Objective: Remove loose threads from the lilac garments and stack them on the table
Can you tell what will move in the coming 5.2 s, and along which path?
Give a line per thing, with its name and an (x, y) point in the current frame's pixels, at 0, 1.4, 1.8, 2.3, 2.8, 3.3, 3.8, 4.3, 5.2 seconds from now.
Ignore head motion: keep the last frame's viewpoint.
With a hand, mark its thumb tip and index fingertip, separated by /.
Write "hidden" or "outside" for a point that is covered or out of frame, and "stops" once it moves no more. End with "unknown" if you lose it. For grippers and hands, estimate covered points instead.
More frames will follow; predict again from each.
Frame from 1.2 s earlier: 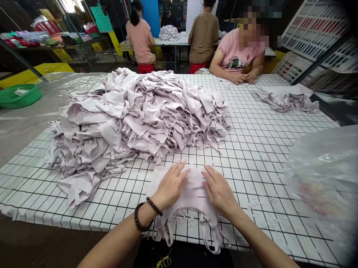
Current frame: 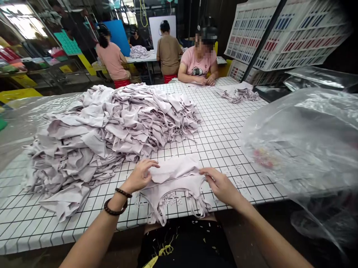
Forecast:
lilac camisole top: (176, 177) (173, 175) (173, 175) (173, 175) (173, 181) (177, 188) (170, 176) (168, 172) (164, 169)
left hand: (151, 173)/(161, 168) (170, 187)/(169, 166) (185, 170)/(190, 162) (190, 174)/(192, 160) (193, 176)/(195, 162) unknown
right hand: (208, 177)/(200, 174) (189, 170)/(186, 156) (193, 176)/(188, 167) (212, 206)/(214, 215) (218, 229)/(214, 228) (242, 246)/(228, 224) (206, 182)/(198, 185) (187, 181)/(188, 186) (185, 178)/(185, 182)

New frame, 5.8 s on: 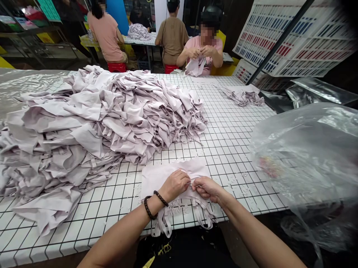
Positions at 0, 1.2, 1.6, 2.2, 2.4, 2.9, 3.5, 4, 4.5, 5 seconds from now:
lilac camisole top: (178, 180) (182, 181) (176, 188) (178, 189) (179, 188) (178, 198) (182, 202) (182, 201) (180, 200) (177, 197)
right hand: (195, 186)/(195, 188) (199, 171)/(196, 162) (176, 189)/(164, 182) (172, 196)/(169, 188) (169, 187)/(170, 186) (173, 231)/(168, 235) outside/(174, 260) (172, 249)/(173, 241) (186, 241)/(174, 231) (187, 256)/(185, 240)

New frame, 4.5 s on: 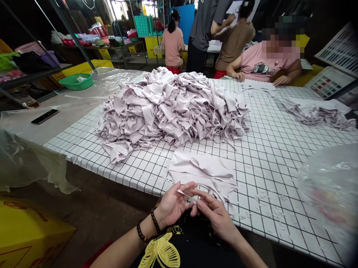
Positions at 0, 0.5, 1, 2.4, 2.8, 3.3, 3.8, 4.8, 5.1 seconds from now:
left hand: (181, 182)/(194, 183) (181, 179)/(193, 183) (182, 179)/(194, 184) (184, 169)/(191, 169) (185, 170)/(188, 169) (186, 169)/(187, 170) stops
right hand: (199, 202)/(191, 193) (198, 208)/(199, 201) (206, 185)/(207, 185) (189, 172)/(192, 177) (188, 169)/(191, 171) (187, 169)/(193, 171) stops

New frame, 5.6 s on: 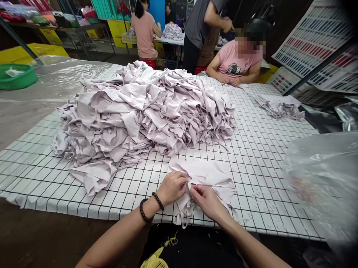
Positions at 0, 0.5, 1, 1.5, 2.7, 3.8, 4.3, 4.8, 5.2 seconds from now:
left hand: (186, 184)/(189, 182) (179, 172)/(184, 167) (177, 172)/(173, 165) (175, 166)/(166, 164) (173, 174)/(167, 173) (173, 163)/(171, 162) (172, 162)/(171, 163) (173, 162)/(169, 160) (178, 168)/(170, 164)
right hand: (193, 186)/(192, 191) (220, 168)/(217, 167) (227, 161)/(229, 159) (224, 167)/(228, 163) (232, 179)/(234, 181) (225, 167)/(225, 169) (227, 169)/(220, 164) (226, 165)/(228, 165) (225, 170)/(226, 169)

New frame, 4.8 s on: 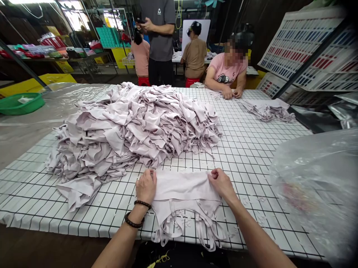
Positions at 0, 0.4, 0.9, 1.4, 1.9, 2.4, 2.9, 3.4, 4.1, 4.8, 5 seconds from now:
lilac camisole top: (185, 191) (184, 191) (184, 190) (198, 176) (182, 177) (201, 197) (203, 194) (205, 196) (199, 195) (197, 201) (194, 199)
left hand: (155, 174)/(153, 172) (161, 180)/(154, 176) (161, 177)/(160, 173) (148, 142)/(152, 136) (174, 125)/(173, 129) (237, 199)/(235, 196) (184, 191)/(183, 179) (186, 199)/(183, 181) (169, 197)/(162, 200) (166, 205)/(160, 190) (159, 183)/(153, 172)
right hand: (210, 175)/(213, 175) (209, 180)/(212, 178) (211, 182)/(210, 173) (253, 196)/(243, 169) (204, 222)/(200, 205) (169, 207)/(170, 205) (191, 212)/(191, 209) (210, 170)/(215, 173) (226, 197)/(231, 199) (222, 192)/(227, 192) (184, 157)/(186, 152)

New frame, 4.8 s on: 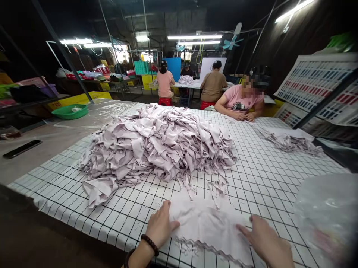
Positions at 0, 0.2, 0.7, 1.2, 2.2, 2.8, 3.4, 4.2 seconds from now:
lilac camisole top: hidden hidden (184, 132) (226, 139) (206, 152) (200, 154) (205, 178) (277, 196)
left hand: (175, 220)/(171, 204) (172, 195)/(167, 183) (173, 138)/(174, 136) (202, 140)/(196, 135) (188, 103)/(186, 116) (194, 126)/(186, 130) (196, 130)/(193, 132) (185, 187)/(181, 182)
right hand: (237, 219)/(242, 221) (199, 173)/(201, 168) (200, 128)/(199, 127) (230, 96)/(231, 96) (241, 122)/(238, 124) (238, 139)/(229, 137) (220, 146)/(212, 143) outside/(344, 131)

